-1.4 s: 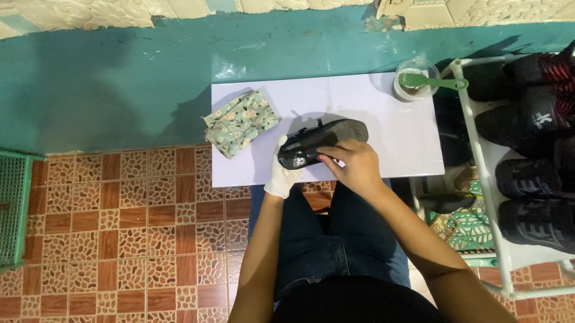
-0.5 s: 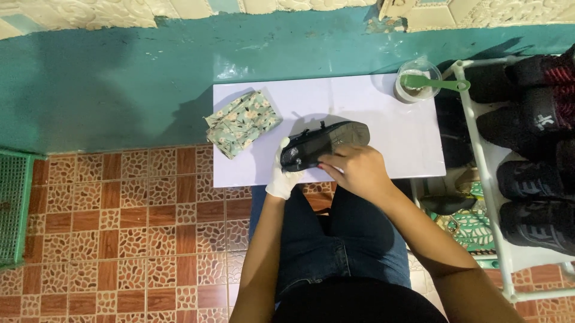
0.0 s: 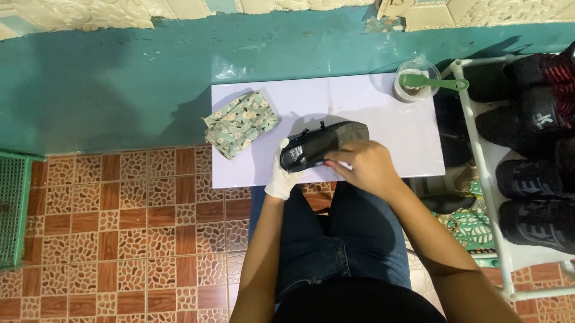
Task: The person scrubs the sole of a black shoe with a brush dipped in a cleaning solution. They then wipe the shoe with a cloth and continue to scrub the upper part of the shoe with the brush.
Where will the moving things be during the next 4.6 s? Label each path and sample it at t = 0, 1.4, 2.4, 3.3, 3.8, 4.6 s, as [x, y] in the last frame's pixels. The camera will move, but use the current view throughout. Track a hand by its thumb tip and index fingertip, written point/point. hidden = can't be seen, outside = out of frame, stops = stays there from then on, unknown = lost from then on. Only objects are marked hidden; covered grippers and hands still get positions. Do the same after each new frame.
small black toothbrush: [323, 162] [324, 161] [324, 169] [321, 170] [315, 173] [299, 173]
right hand: [329, 161]/[328, 160] [327, 160]/[330, 156] [323, 173]/[325, 176] [322, 175]/[329, 189] [319, 180]/[324, 186] [311, 179]/[315, 184]

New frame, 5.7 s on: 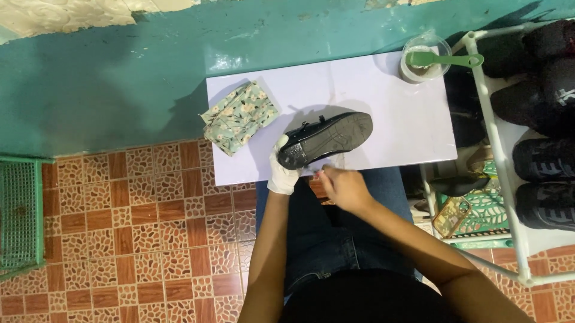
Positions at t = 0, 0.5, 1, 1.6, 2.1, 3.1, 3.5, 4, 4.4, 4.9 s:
small black toothbrush: [314, 170] [318, 165] [306, 179] [322, 167] [315, 178] [304, 180] [321, 172] [399, 96] [420, 74] [430, 62]
right hand: [321, 174]/[324, 177] [328, 171]/[330, 173] [319, 186]/[323, 186] [329, 175]/[334, 179] [328, 185]/[333, 190] [319, 184]/[326, 189] [326, 178]/[336, 186] [407, 114]/[413, 94] [431, 84]/[424, 76] [446, 79]/[438, 71]

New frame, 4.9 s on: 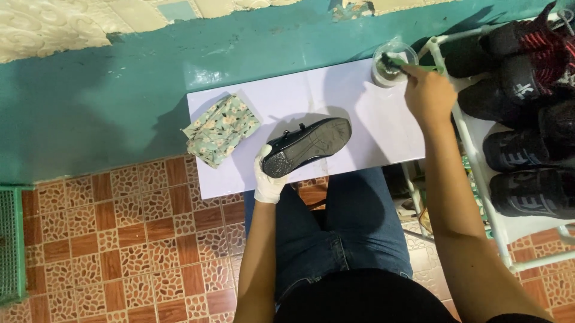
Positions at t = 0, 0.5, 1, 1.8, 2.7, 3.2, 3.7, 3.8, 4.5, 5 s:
small black toothbrush: [398, 66] [400, 67] [426, 72] [307, 165] [296, 155] [312, 159] [304, 164] [312, 159] [301, 162] [318, 145]
left hand: [254, 146]/[267, 146] [249, 148]/[263, 148] [278, 149]/[268, 139] [273, 141]/[271, 144] [271, 141]/[270, 146] [270, 140]/[272, 143] [273, 142]/[272, 146] [273, 140]/[272, 144] [274, 146]/[273, 150] [275, 150]/[275, 153]
right hand: [413, 80]/[406, 73] [416, 83]/[407, 71] [434, 85]/[427, 83] [328, 186]/[311, 168] [315, 173]/[297, 154] [329, 174]/[316, 160] [321, 176]/[309, 167] [326, 170]/[315, 162] [321, 177]/[307, 165] [332, 160]/[321, 147]

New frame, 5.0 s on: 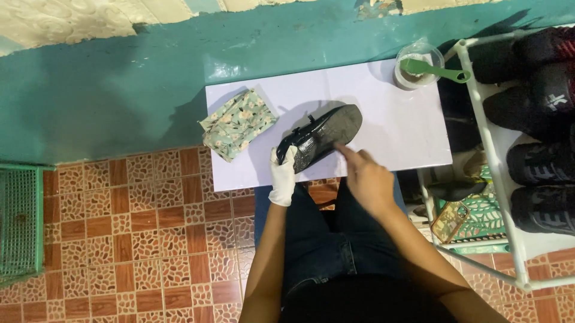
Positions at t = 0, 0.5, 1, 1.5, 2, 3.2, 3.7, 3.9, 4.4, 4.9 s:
small black toothbrush: [336, 145] [337, 150] [329, 161] [336, 160] [346, 145] [343, 149] [416, 93] [425, 79] [464, 46] [454, 47]
left hand: [291, 148]/[291, 151] [290, 146]/[291, 151] [292, 144]/[292, 147] [290, 143]/[292, 147] [292, 143]/[292, 148] [287, 139]/[286, 142] [288, 139]/[286, 142] [282, 144]/[282, 140] stops
right hand: [349, 162]/[339, 148] [350, 165]/[340, 154] [346, 174]/[333, 163] [351, 170]/[340, 162] [363, 158]/[352, 150] [362, 166]/[353, 157] [425, 112]/[423, 107] [438, 87]/[428, 77] [485, 61]/[475, 44] [470, 71]/[462, 49]

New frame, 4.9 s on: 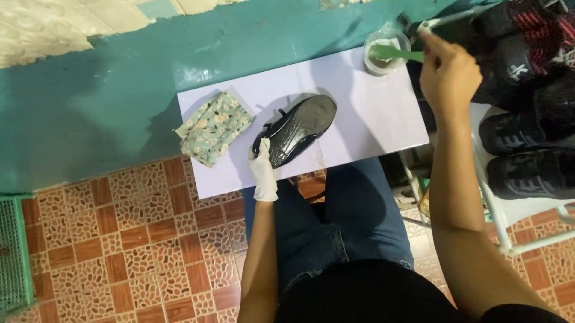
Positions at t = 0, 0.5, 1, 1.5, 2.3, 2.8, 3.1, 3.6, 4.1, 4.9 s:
small black toothbrush: [415, 30] [348, 113] [326, 131] [329, 137] [348, 125] [341, 134] [350, 125] [344, 128] [334, 136] [337, 137]
right hand: [433, 52]/[423, 31] [357, 120]/[352, 113] [343, 145]/[331, 136] [340, 146]/[335, 142] [358, 136]/[353, 131] [349, 141]/[349, 141] [359, 133]/[357, 126] [352, 138]/[348, 131] [343, 142]/[339, 137] [347, 144]/[344, 140]

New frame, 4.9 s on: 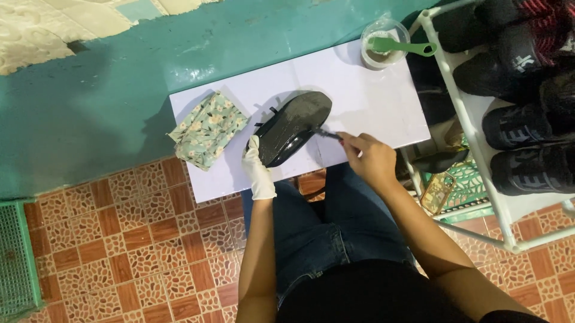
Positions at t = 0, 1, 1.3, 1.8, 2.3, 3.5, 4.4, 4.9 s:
small black toothbrush: [334, 136] [366, 87] [385, 58] [446, 7] [350, 90] [326, 126] [313, 124] [312, 127]
left hand: [252, 133]/[248, 138] [263, 137]/[262, 146] [260, 144]/[260, 140] [260, 144]/[263, 144] [265, 141]/[267, 148] [265, 143]/[269, 150] [267, 150]/[273, 155] [273, 147]/[277, 150]
right hand: [344, 143]/[342, 140] [377, 99]/[378, 99] [393, 62]/[389, 64] [457, 15]/outside [366, 102]/[358, 92] [338, 135]/[331, 132] [334, 133]/[325, 130] [333, 137]/[322, 130]

